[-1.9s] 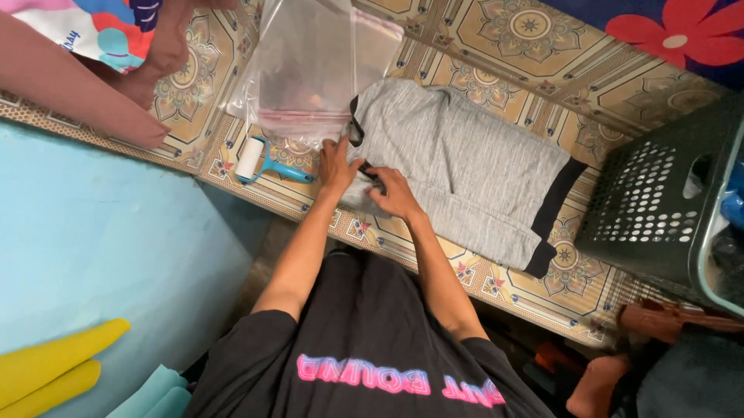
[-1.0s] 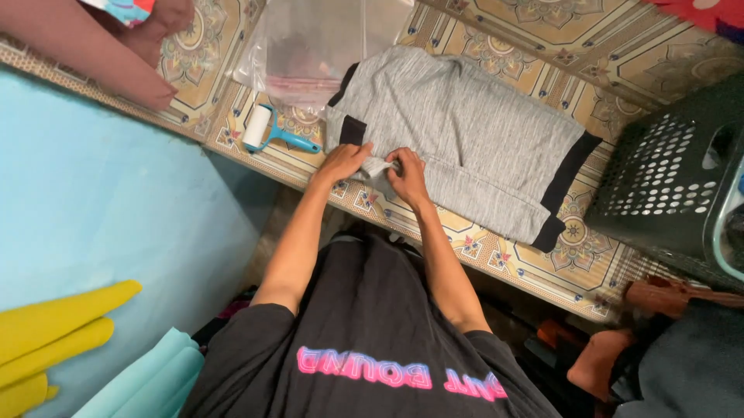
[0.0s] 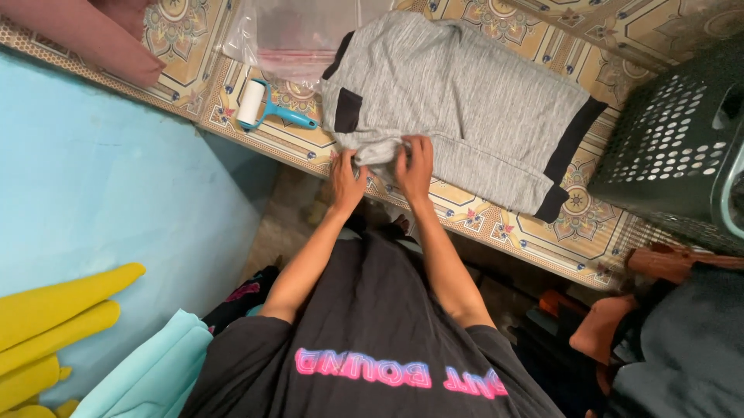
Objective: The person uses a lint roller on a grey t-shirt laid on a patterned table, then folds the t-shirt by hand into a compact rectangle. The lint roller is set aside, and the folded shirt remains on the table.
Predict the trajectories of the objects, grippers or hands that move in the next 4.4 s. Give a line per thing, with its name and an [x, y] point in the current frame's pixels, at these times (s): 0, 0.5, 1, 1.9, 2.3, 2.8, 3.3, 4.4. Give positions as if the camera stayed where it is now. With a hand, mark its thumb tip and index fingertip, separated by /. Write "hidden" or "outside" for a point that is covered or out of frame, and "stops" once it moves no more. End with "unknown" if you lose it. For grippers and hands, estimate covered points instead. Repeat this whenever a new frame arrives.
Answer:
grey long-sleeved shirt with black trim: [456, 114] [453, 121] [449, 124] [451, 125] [456, 118] [462, 103] [466, 86] [474, 83]
left hand: [365, 167]/[356, 154] [380, 149]/[359, 125] [361, 142]/[350, 122] [388, 170]/[397, 151] [405, 157]/[408, 137] [451, 93]/[445, 61] [463, 67]/[454, 31] [452, 117]/[447, 102]
right hand: [397, 147]/[398, 141] [395, 167]/[395, 157] [380, 173]/[396, 163] [430, 182]/[431, 159] [452, 172]/[455, 150] [479, 98]/[492, 83] [493, 67]/[514, 47] [498, 120]/[505, 104]

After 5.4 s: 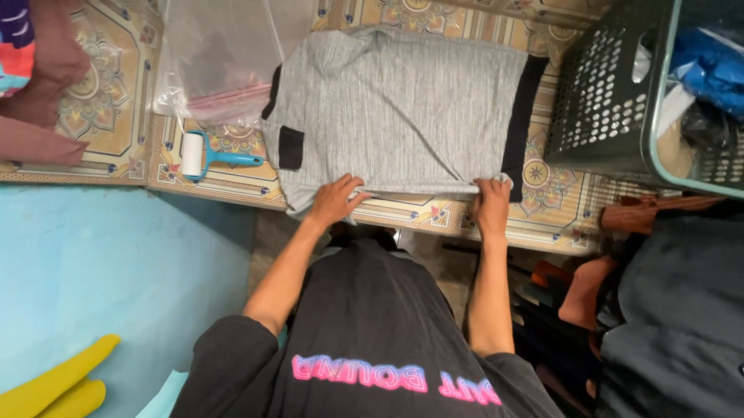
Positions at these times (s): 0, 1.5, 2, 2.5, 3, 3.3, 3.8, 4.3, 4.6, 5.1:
left hand: [364, 192]/[364, 185] [345, 145]/[347, 135] [316, 169]/[303, 153] [305, 170]/[300, 157] [313, 115]/[310, 91] [346, 123]/[337, 88] [334, 119]/[327, 98] [322, 102]/[328, 95] [317, 105]/[322, 97] [346, 155]/[355, 142]
right hand: [479, 195]/[474, 183] [346, 171]/[350, 166] [334, 166]/[340, 165] [338, 152]/[347, 149] [355, 143]/[357, 135] [404, 118]/[425, 99] [405, 140]/[406, 135] [421, 133]/[419, 126] [495, 129]/[487, 120] [452, 172]/[454, 143]

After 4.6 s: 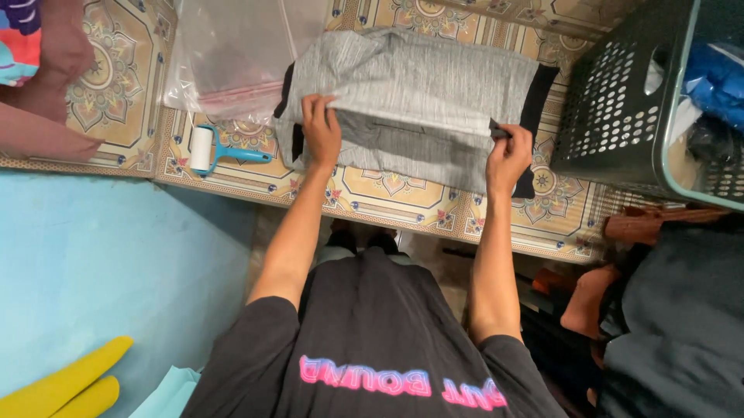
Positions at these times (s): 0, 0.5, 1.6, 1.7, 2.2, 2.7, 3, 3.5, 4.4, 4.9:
grey long-sleeved shirt with black trim: [409, 109] [411, 108] [412, 108] [412, 108] [404, 115] [410, 111] [414, 110] [411, 97] [414, 103] [413, 124]
left hand: [330, 106]/[336, 99] [356, 157]/[365, 143] [388, 151]/[374, 120] [384, 157]/[370, 125] [384, 154]/[371, 123] [406, 121]/[409, 99] [405, 102]/[406, 80] [397, 56]/[388, 35] [391, 55]/[397, 38] [378, 124]/[384, 102]
right hand: [504, 137]/[497, 127] [459, 177]/[463, 148] [428, 159]/[448, 141] [435, 166]/[455, 149] [458, 169]/[474, 155] [455, 130]/[463, 114] [444, 110]/[455, 89] [458, 71]/[476, 52] [486, 75]/[487, 63] [464, 135]/[470, 121]

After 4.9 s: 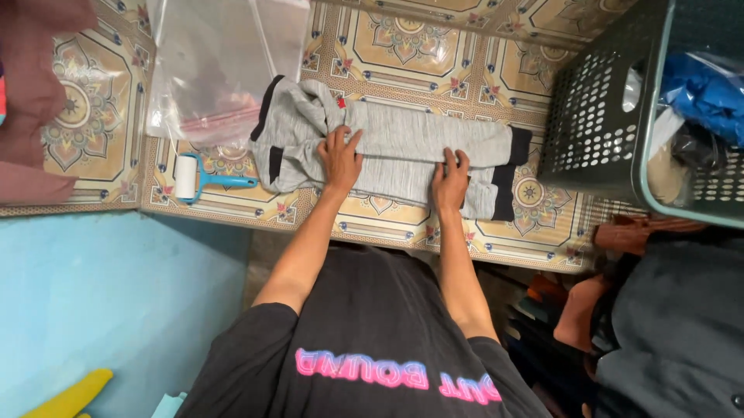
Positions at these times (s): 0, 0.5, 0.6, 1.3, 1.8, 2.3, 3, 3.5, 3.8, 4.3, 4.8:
grey long-sleeved shirt with black trim: [391, 153] [391, 150] [390, 150] [395, 151] [390, 146] [382, 152] [376, 151] [373, 150] [377, 155] stops
left hand: [357, 154]/[361, 133] [354, 123]/[361, 109] [351, 128]/[357, 112] [390, 141]/[395, 122] [385, 140]/[365, 113] [361, 138]/[362, 116] [310, 99]/[301, 95] [308, 110]/[299, 100] [315, 133]/[310, 126] [306, 125]/[301, 120] [298, 119]/[286, 105]
right hand: [442, 162]/[447, 148] [465, 163]/[464, 154] [468, 164]/[466, 157] [420, 142]/[429, 121] [441, 151]/[471, 137] [394, 147]/[407, 128] [357, 106]/[357, 103] [318, 99]/[317, 73] [304, 95]/[296, 76] [314, 48]/[311, 37] [290, 75]/[280, 69]

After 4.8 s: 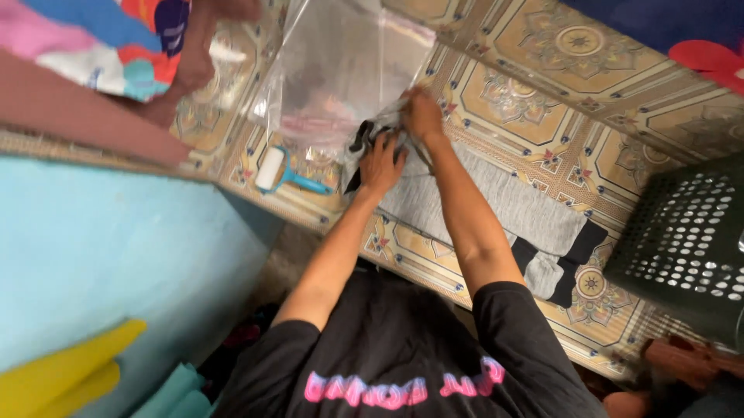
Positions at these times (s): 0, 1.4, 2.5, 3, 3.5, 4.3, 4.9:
grey long-sleeved shirt with black trim: [470, 209] [470, 209] [472, 225] [471, 216] [474, 210] [471, 202] [472, 199]
left hand: [405, 153]/[398, 136] [384, 144]/[382, 126] [428, 138]/[431, 142] [452, 164]/[466, 134] [474, 181]/[477, 176] [485, 192]/[496, 167] [464, 195]/[473, 186]
right hand: [407, 109]/[399, 101] [410, 136]/[401, 109] [425, 153]/[465, 102] [510, 178]/[503, 178] [485, 207]/[537, 181] [558, 218]/[570, 223] [574, 235]/[583, 237]

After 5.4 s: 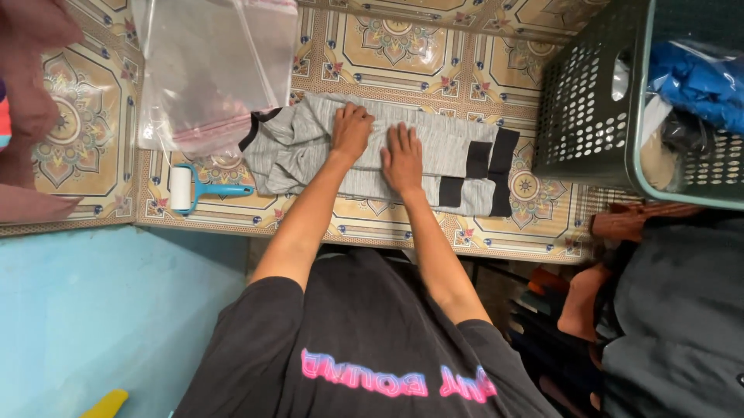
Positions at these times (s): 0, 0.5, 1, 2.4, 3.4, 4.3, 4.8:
left hand: [371, 125]/[373, 118] [378, 138]/[367, 113] [320, 113]/[315, 94] [322, 103]/[286, 92] [311, 126]/[303, 103] [325, 138]/[317, 140] [340, 115]/[336, 93]
right hand: [385, 148]/[393, 127] [393, 142]/[400, 123] [428, 133]/[430, 127] [346, 119]/[346, 101] [338, 127]/[341, 124] [362, 145]/[366, 138] [404, 128]/[411, 121]

